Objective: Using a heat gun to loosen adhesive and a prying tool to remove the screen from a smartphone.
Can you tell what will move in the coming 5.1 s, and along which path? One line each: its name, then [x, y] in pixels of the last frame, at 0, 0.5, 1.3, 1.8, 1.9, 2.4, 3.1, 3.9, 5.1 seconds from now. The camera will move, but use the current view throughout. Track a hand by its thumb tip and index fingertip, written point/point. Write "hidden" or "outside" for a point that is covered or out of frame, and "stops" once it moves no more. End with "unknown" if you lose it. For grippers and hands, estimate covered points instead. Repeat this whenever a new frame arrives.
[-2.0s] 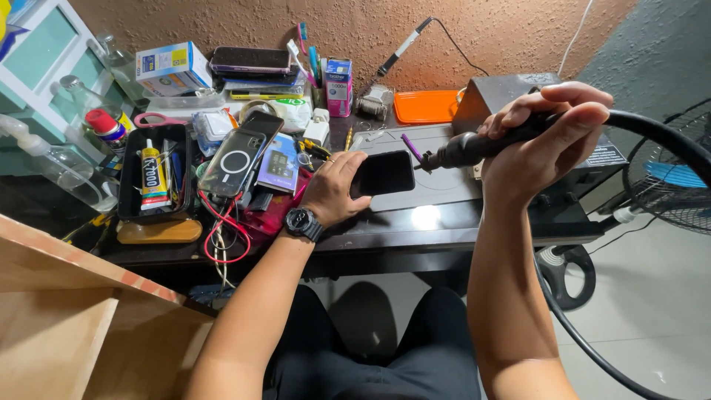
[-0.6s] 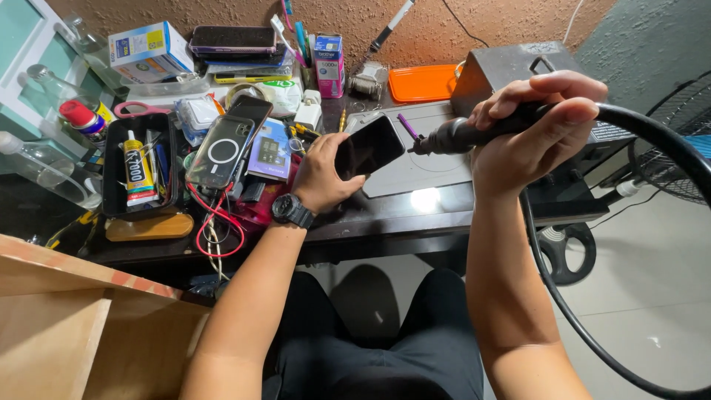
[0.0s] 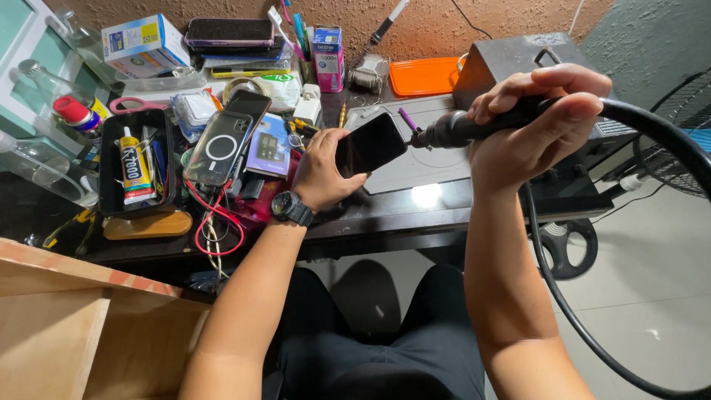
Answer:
black smartphone: [370, 147] [373, 150] [383, 164] [380, 164] [379, 164] [378, 161] [378, 161] [377, 162] [368, 167]
black heat gun wand with hose: [483, 122] [486, 121] [486, 109] [495, 120] [498, 121] [487, 131] [475, 139] [479, 121] [466, 138]
left hand: [365, 173]/[349, 133] [366, 175]/[353, 134] [370, 187]/[368, 143] [364, 184]/[366, 143] [362, 182]/[365, 142] [362, 180]/[364, 142] [361, 181]/[363, 142] [362, 181]/[364, 142] [360, 185]/[354, 149]
right hand: [592, 110]/[541, 83] [593, 105]/[545, 80] [581, 81]/[539, 62] [593, 90]/[547, 71] [597, 91]/[548, 73] [571, 102]/[526, 86] [552, 106]/[510, 95] [557, 84]/[513, 72] [535, 103]/[494, 95]

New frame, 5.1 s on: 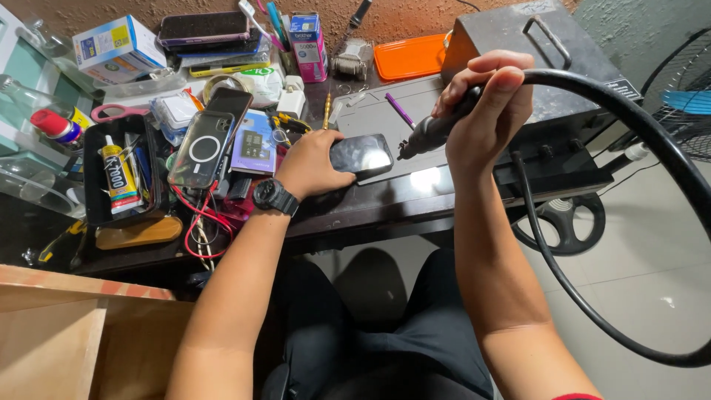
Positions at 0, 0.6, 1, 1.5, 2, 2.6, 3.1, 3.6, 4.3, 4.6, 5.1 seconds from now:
black heat gun wand with hose: [447, 120] [440, 126] [437, 127] [431, 120] [424, 122] [423, 118] [423, 124] [423, 119] [423, 118] [424, 120] [416, 117]
right hand: [515, 78]/[474, 71] [498, 85]/[460, 78] [492, 85]/[453, 81] [487, 71]/[450, 70] [476, 67]/[440, 71] [473, 63]/[437, 65] [475, 67]/[442, 68] [474, 62]/[440, 66] [472, 61]/[437, 66] [474, 59]/[437, 64] [460, 54]/[430, 59]

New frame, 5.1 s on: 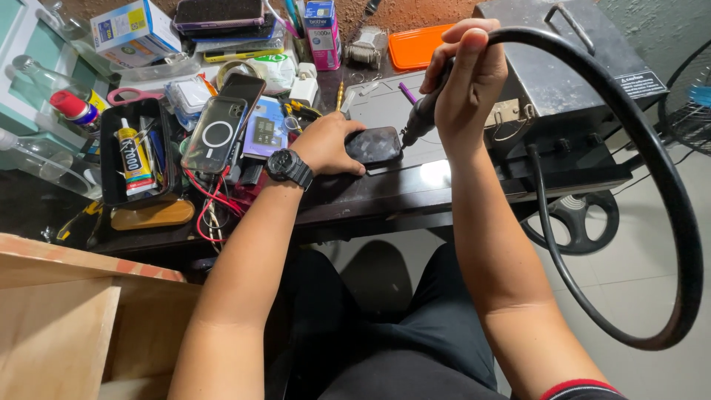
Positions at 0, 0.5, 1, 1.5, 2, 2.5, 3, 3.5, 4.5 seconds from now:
black heat gun wand with hose: [432, 103] [441, 102] [602, 50] [516, 80] [509, 87] [504, 98] [513, 103] stops
right hand: [481, 39]/[449, 44] [502, 39]/[463, 42] outside [550, 142]/[551, 128] [524, 156]/[530, 141] [519, 178]/[508, 160] [513, 203]/[481, 196] [598, 139]/[611, 141] [554, 150]/[567, 147]

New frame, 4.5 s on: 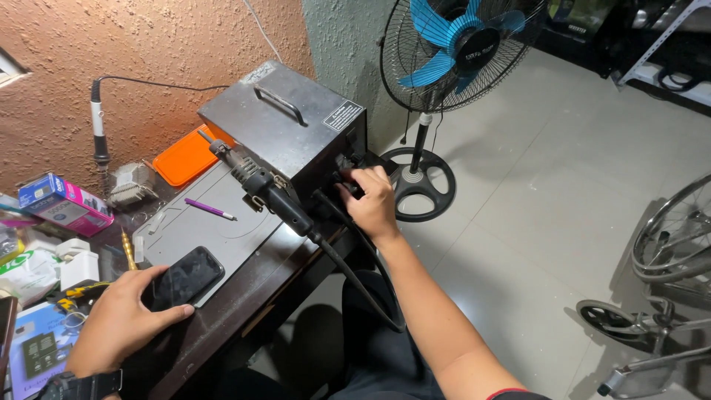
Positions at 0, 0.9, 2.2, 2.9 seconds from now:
black smartphone: [181, 281] [182, 282] [152, 258] [181, 246]
left hand: [189, 310]/[166, 270] [189, 310]/[167, 270] [184, 286]/[151, 255] [205, 275]/[159, 237]
right hand: [335, 185]/[341, 177] [356, 187]/[340, 175] [166, 261]/[157, 241] [226, 247]/[217, 233]

